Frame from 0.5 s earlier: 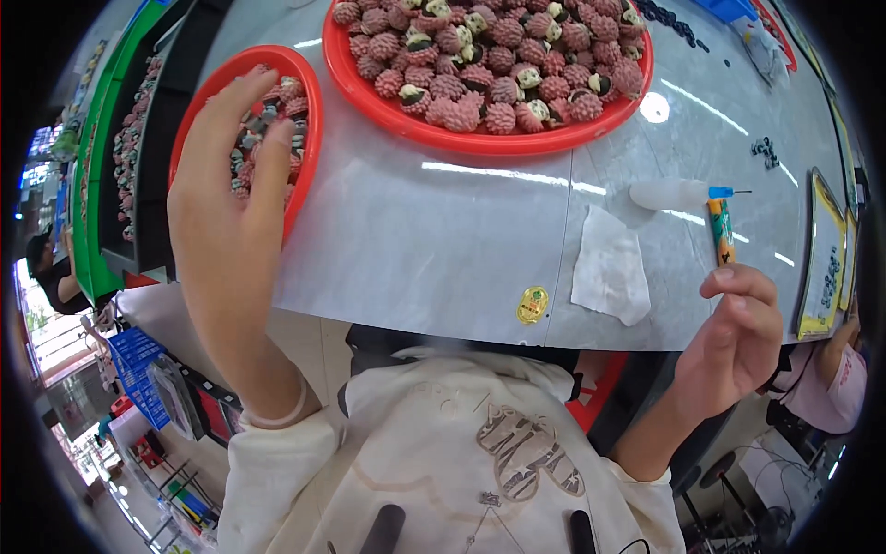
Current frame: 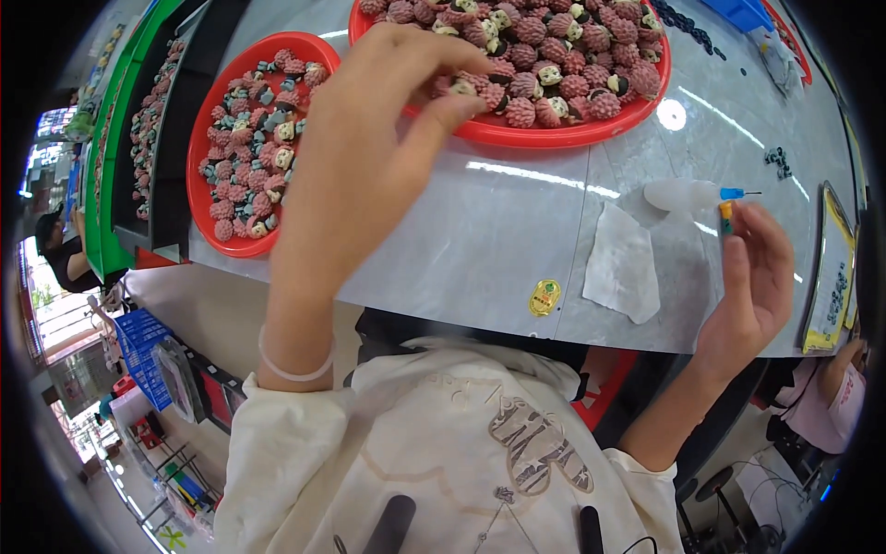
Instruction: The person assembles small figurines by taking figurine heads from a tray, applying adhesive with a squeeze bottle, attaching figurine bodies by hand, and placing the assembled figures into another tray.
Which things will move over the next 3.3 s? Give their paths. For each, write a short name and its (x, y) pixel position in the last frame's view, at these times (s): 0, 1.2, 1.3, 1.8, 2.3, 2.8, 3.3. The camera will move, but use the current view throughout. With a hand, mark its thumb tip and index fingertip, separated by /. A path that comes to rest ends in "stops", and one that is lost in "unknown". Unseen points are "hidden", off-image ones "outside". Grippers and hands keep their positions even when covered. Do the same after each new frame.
translucent squeeze glue bottle with blue needle tip: (687, 195) (702, 299) (700, 306) (747, 273) (690, 198) stops
pink and cream figurine head: (462, 90) (580, 259) (582, 262) (587, 256) (578, 265) (584, 280) (588, 278)
small blue-gray figurine body: hidden hidden hidden hidden hidden (780, 170) (673, 310)
left hand: (470, 122)/(472, 85) (572, 258)/(589, 221) (575, 261)/(589, 225) (581, 253)/(591, 224) (572, 260)/(572, 237) (576, 281)/(579, 248) (584, 288)/(588, 236)
right hand: (736, 239)/(747, 209) (743, 327)/(743, 248) (738, 338)/(746, 258) (772, 324)/(775, 257) (705, 221)/(719, 193) (783, 188)/(784, 170) (687, 338)/(691, 278)

